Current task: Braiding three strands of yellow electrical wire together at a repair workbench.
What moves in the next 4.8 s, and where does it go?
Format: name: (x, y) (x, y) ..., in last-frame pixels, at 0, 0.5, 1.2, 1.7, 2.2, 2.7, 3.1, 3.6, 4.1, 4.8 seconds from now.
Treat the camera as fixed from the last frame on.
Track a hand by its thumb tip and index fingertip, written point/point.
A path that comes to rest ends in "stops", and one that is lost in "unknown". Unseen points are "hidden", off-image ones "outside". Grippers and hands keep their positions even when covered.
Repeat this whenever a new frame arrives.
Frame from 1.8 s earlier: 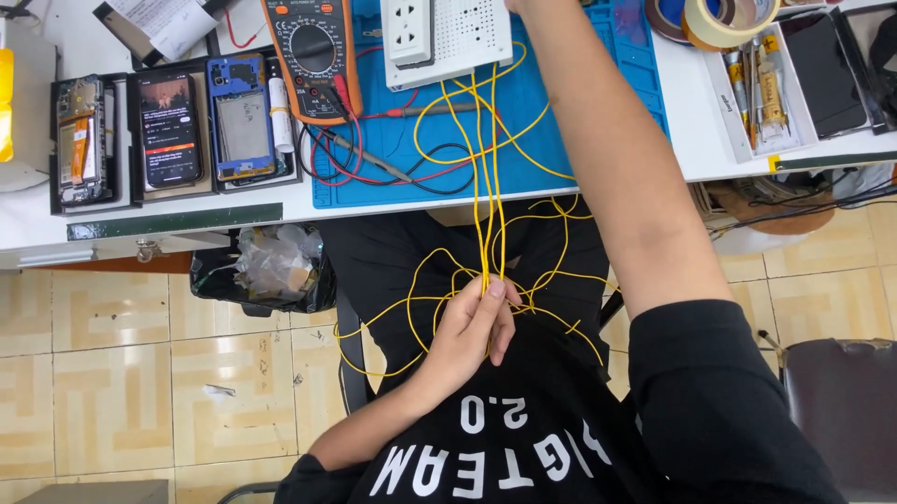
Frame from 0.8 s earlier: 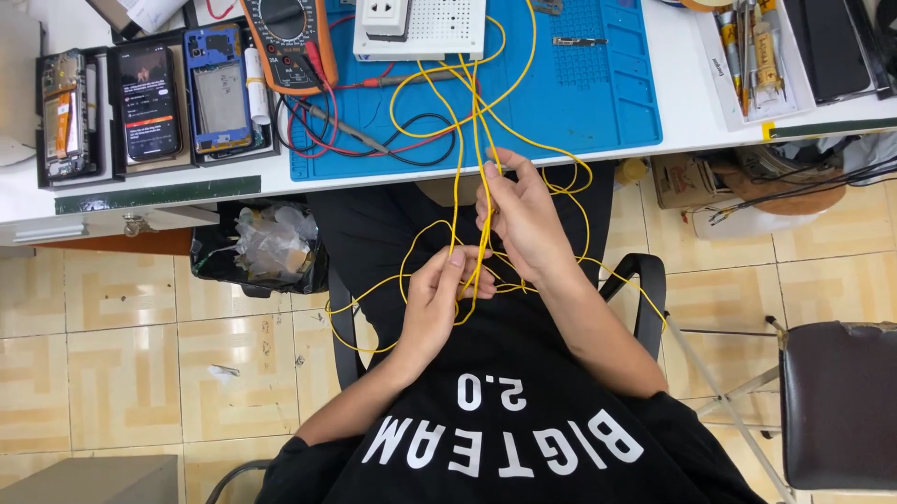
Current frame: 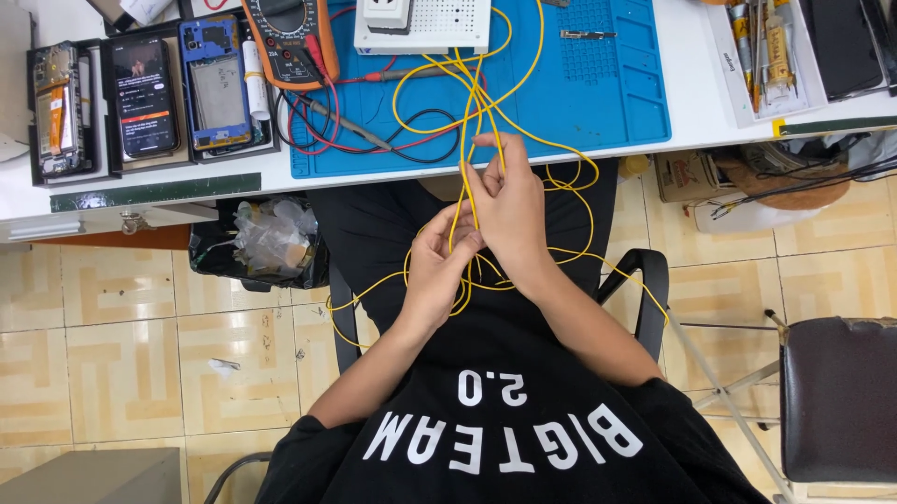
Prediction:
bunch of yellow wires: (472, 217) (481, 228) (476, 230) (462, 228) (441, 230) (443, 222) (447, 234) (447, 240) (483, 233) (487, 225)
white perforated socket board: (422, 6) (422, 6) (422, 6) (418, 11) (412, 25) (412, 25) (412, 25) (416, 26) (435, 16) (451, 30)
left hand: (488, 235)/(479, 201) (393, 212)/(416, 196) (454, 239)/(437, 198) (343, 266)/(354, 221) (429, 232)/(405, 193) (410, 212)/(387, 236) (413, 247)/(393, 238) (332, 210)/(351, 206) (387, 195)/(392, 188) (308, 232)/(324, 220)
right hand: (468, 170)/(478, 146) (565, 99)/(509, 106) (477, 153)/(460, 158) (458, 170)/(446, 182) (434, 189)/(420, 188) (442, 184)/(453, 168) (458, 177)/(458, 183) (476, 170)/(473, 193) (535, 154)/(527, 177) (588, 132)/(580, 153)

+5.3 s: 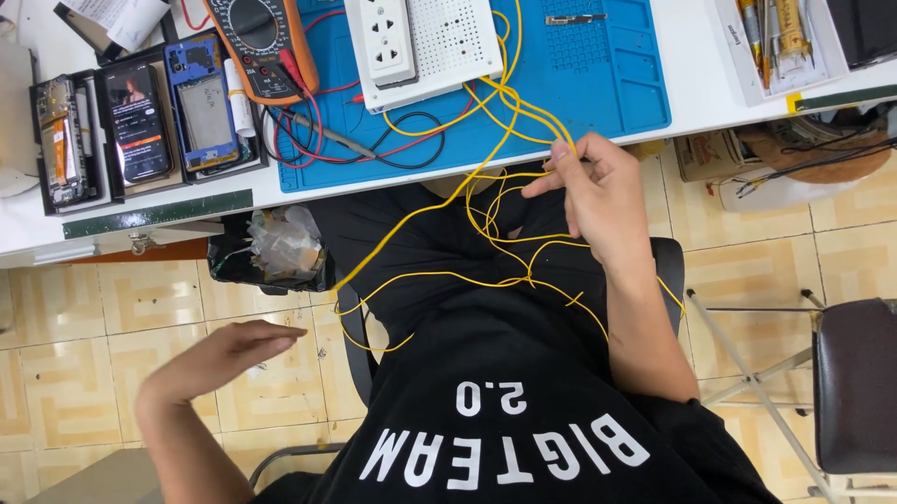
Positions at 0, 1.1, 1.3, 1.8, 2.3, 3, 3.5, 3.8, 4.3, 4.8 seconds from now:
bunch of yellow wires: (491, 217) (479, 207) (478, 206) (497, 193) (489, 178) (486, 176) (491, 179) (491, 180) (501, 189) (523, 199)
left hand: (283, 335)/(289, 357) (489, 120)/(474, 91) (509, 129)/(500, 120) (517, 144)/(512, 128) (506, 140)/(492, 135) (504, 134)/(498, 128) (494, 131)/(489, 124) (491, 123)/(487, 113) (488, 114)/(475, 119) (497, 114)/(493, 155)
right hand: (559, 140)/(565, 175) (525, 160)/(515, 184) (526, 157)/(519, 180) (545, 144)/(525, 158) (503, 188)/(491, 173) (482, 175)/(484, 177) (522, 145)/(530, 136) (532, 117)/(545, 124) (505, 264)/(489, 194) (495, 353)/(473, 244)

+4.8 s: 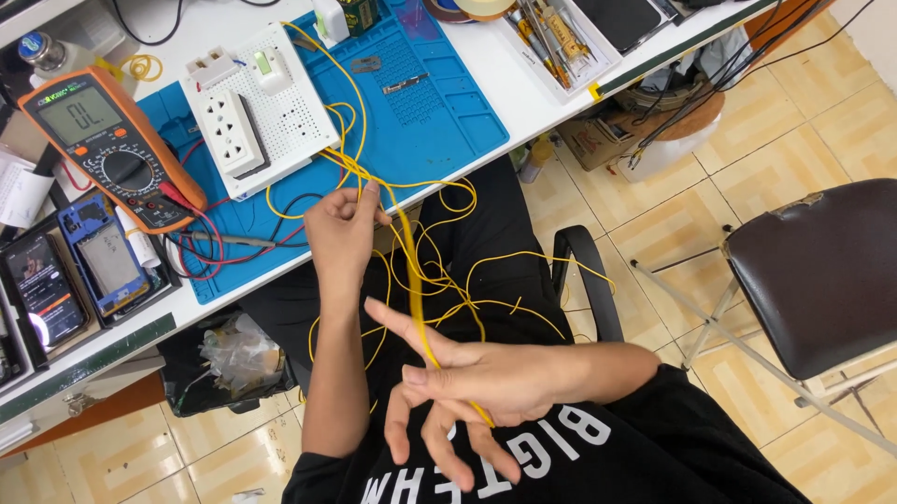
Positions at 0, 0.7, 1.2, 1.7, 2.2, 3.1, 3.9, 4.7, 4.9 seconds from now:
bunch of yellow wires: (408, 241) (392, 236) (385, 239) (371, 249) (387, 248) (350, 242) (367, 250) (378, 244) (377, 249)
left hand: (371, 179)/(382, 212) (391, 183)/(397, 187) (400, 194)/(390, 185) (389, 204)/(386, 194) (376, 203)/(372, 184) (357, 233)/(344, 209) (384, 385)/(386, 350) (345, 217)/(339, 191) (346, 220)/(343, 200)
right hand: (404, 380)/(370, 294) (398, 486)/(372, 419) outside/(344, 500) (372, 443)/(384, 423) (386, 177)/(369, 166) (348, 191)/(343, 192) (334, 176)/(339, 184) (356, 191)/(344, 190) (350, 195)/(335, 196)

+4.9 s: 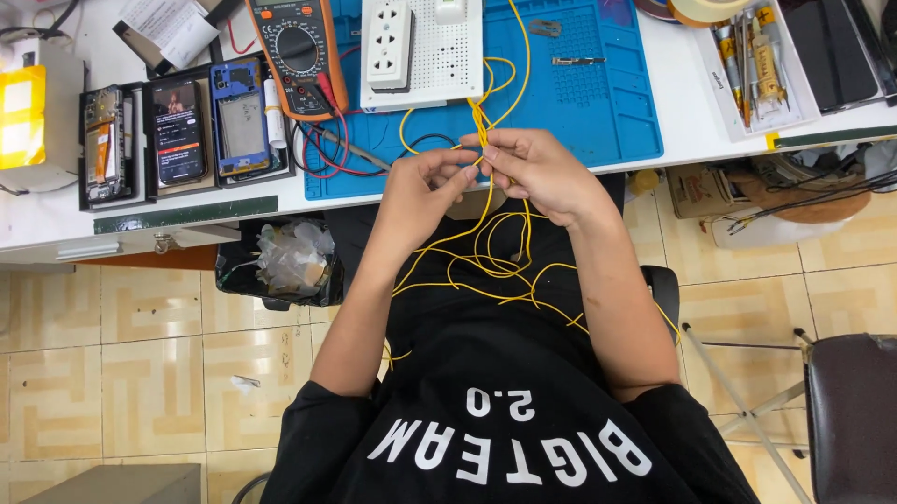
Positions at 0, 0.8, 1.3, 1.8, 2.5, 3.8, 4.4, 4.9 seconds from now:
bunch of yellow wires: (488, 213) (498, 224) (497, 214) (491, 205) (496, 220) (477, 217) (476, 217) (466, 221)
left hand: (474, 174)/(478, 154) (466, 175)/(466, 161) (482, 145)/(491, 156) (477, 148)/(485, 167) (487, 175)/(483, 164) (481, 166)/(472, 140) (460, 155)/(466, 141) (453, 149)/(467, 133)
right hand: (486, 151)/(468, 147) (477, 155)/(468, 136) (478, 161)/(462, 143) (496, 184)/(488, 142) (507, 165)/(505, 184) (488, 164)/(484, 158) (465, 163)/(469, 153) (480, 158)/(468, 150)

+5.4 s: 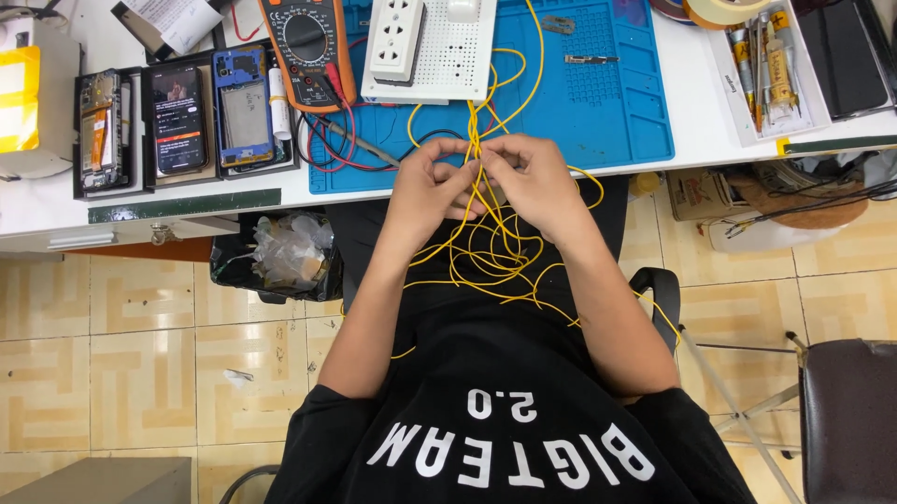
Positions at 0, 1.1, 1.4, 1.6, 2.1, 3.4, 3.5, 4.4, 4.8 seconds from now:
bunch of yellow wires: (484, 217) (492, 226) (495, 223) (499, 224) (484, 226) (512, 225) (528, 228) (523, 245) (487, 218)
white perforated socket board: (430, 31) (430, 31) (430, 31) (430, 31) (430, 31) (411, 69) (421, 66) stops
left hand: (478, 165)/(475, 149) (494, 211)/(468, 175) (488, 205)/(459, 164) (486, 199)/(452, 152) (450, 194)/(450, 170) (447, 154)/(447, 165) (452, 153)/(450, 170) (457, 152)/(456, 160) (468, 155)/(471, 159)
right hand: (486, 152)/(476, 147) (479, 149)/(476, 145) (473, 152)/(470, 147) (478, 157)/(465, 149) (480, 173)/(464, 144) (672, 246)/(676, 228) (710, 253)/(715, 237) outside (724, 264)/(735, 242)

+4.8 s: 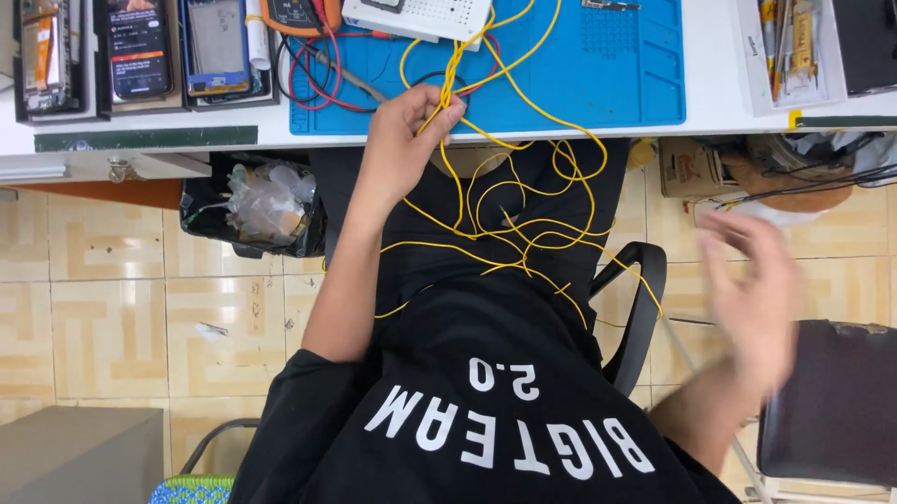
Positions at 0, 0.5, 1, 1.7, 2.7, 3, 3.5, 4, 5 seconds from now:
left hand: (462, 110)/(464, 115) (458, 96)/(466, 91) (452, 121)/(457, 98) (451, 136)/(457, 93) (446, 129)/(452, 89) (437, 141)/(454, 93) (465, 114)/(468, 105) (473, 105)/(474, 102) (466, 110)/(470, 102)
right hand: (710, 247)/(723, 225) (462, 115)/(458, 82) (470, 104)/(465, 99) (463, 142)/(474, 110) (461, 125)/(473, 144) (459, 135)/(478, 152) (473, 196)/(460, 184) (444, 321)/(411, 315) (472, 146)/(465, 141)

